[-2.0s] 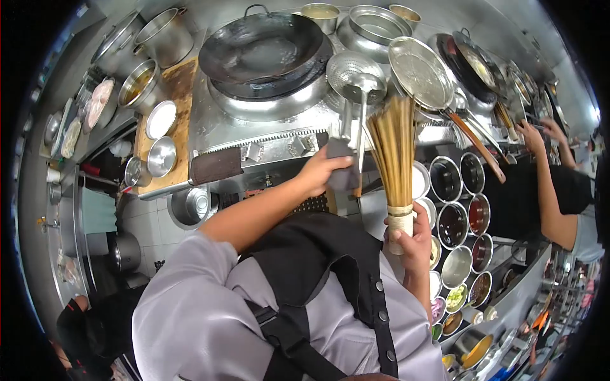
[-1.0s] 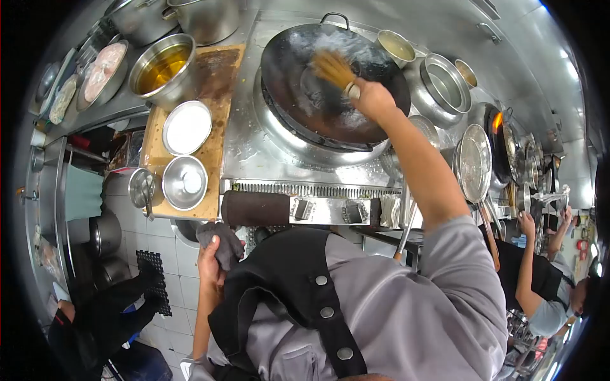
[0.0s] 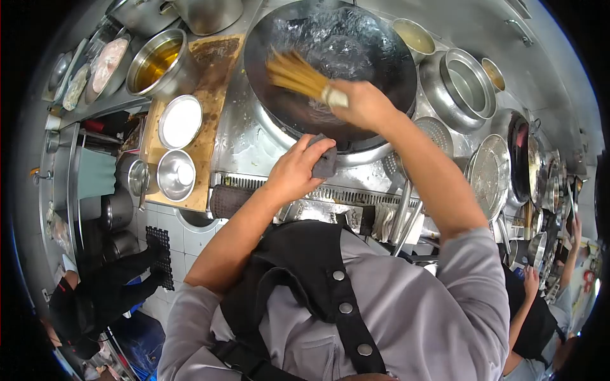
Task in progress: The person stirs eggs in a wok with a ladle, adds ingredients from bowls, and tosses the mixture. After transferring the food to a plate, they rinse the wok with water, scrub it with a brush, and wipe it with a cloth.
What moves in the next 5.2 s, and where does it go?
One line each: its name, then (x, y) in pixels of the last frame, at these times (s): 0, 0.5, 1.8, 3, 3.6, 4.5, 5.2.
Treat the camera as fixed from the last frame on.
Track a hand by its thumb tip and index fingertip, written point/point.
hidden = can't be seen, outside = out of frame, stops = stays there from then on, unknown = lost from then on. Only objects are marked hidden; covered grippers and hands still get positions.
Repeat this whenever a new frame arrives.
black wok: (330, 69) (328, 69) (332, 78) (335, 76) (338, 68) (347, 66) (368, 66)
bamboo wok brush: (307, 82) (316, 91) (324, 119) (369, 125) (342, 103) (287, 72) (364, 90)
dark gray cloth: (323, 158) (322, 158) (309, 162) (265, 164) (309, 139) (305, 136) (276, 131)
left hand: (318, 177)/(332, 143) (326, 175)/(326, 142) (317, 179)/(315, 144) (246, 149)/(259, 147) (314, 128)/(307, 121) (313, 128)/(306, 116) (289, 139)/(264, 99)
right hand: (337, 108)/(332, 88) (347, 104)/(340, 87) (364, 147)/(353, 119) (416, 146)/(399, 121) (374, 133)/(367, 107) (313, 105)/(312, 87) (344, 129)/(374, 112)

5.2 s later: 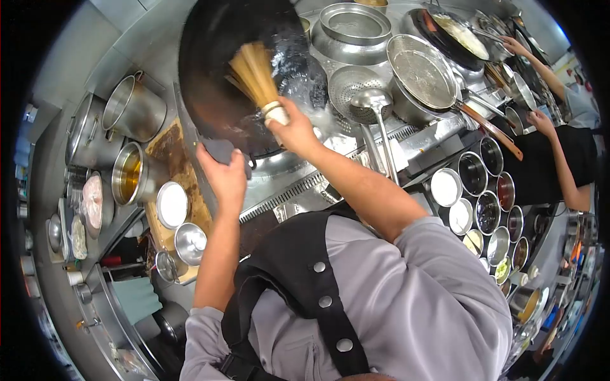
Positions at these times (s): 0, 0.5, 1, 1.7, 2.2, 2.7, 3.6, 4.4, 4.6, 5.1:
black wok: (243, 71) (270, 75) (243, 91) (238, 89) stops
bamboo wok brush: (260, 88) (276, 129) (267, 42) (246, 120) (238, 122) (220, 116) (272, 23) (228, 117) (284, 63) (242, 128)
dark gray cloth: (223, 153) (247, 177) (249, 152) (262, 148) (264, 149) (264, 149) (266, 148) (266, 152) (251, 166) (194, 230)
left hand: (234, 152)/(203, 139) (260, 174)/(230, 164) (247, 144)/(243, 143) (278, 155)/(256, 134) (279, 156)/(259, 135) (280, 157)/(260, 135) (281, 156)/(260, 133) (281, 159)/(261, 135) (269, 175)/(246, 149) (199, 226)/(179, 224)
right hand: (269, 121)/(280, 96) (303, 170)/(300, 132) (312, 71)/(296, 40) (274, 115)/(263, 105) (263, 115)/(254, 105) (242, 121)/(239, 109) (281, 40)/(286, 27) (252, 122)/(245, 107) (304, 69)/(299, 58) (267, 125)/(255, 113)

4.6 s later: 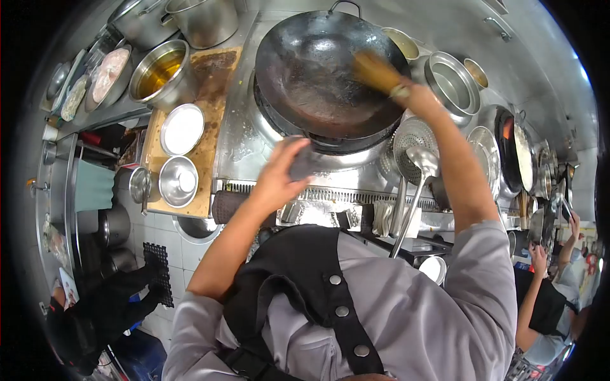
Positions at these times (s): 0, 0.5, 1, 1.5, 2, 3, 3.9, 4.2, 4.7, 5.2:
black wok: (332, 73) (332, 73) (335, 73) (337, 74) (348, 94) (362, 95) (348, 98) (344, 96) (405, 363) hidden
bamboo wok brush: (383, 77) (310, 110) (325, 88) (357, 115) (262, 110) (228, 156) stops
dark gray cloth: (301, 162) (190, 170) (179, 184) stops
left hand: (308, 178)/(306, 139) (197, 168)/(178, 153) (346, 153)/(341, 143) (343, 146)/(332, 148) (291, 173)/(280, 155) (340, 148)/(339, 139) (336, 147)/(337, 133) (338, 143)/(337, 131) (372, 360)/(384, 355) outside
right hand: (397, 98)/(398, 84) (336, 128)/(330, 105) (342, 111)/(344, 93) (383, 139)/(383, 120) (321, 251)/(320, 231) (338, 264)/(338, 264) (281, 329)/(285, 327) (269, 340)/(270, 339) (323, 341)/(326, 340) (345, 328)/(348, 325)

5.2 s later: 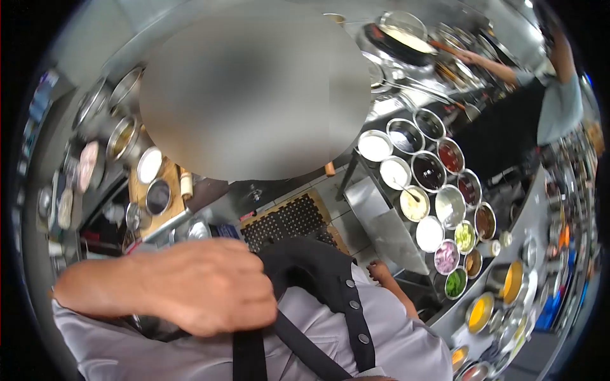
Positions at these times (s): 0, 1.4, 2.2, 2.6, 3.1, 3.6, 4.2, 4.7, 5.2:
long steel ladle with wooden grip: hidden (316, 118) (316, 39) (297, 31) (273, 53) (321, 37) (285, 35) (314, 29) (314, 34)
left hand: (250, 322)/(260, 305) (221, 114)/(218, 102) (210, 170)/(204, 164) (213, 223)/(208, 219) (217, 231)/(213, 228) (231, 210)/(227, 208) (223, 242)/(220, 241) (224, 231)/(219, 229) (229, 217)/(225, 216)
right hand: (366, 268)/(369, 266) (311, 156)/(323, 151) (317, 40)/(319, 41) (307, 18)/(299, 20) (283, 66)/(283, 66) (314, 48)/(317, 49) (300, 22)/(283, 28) (314, 55)/(316, 50) (315, 26)/(318, 26)

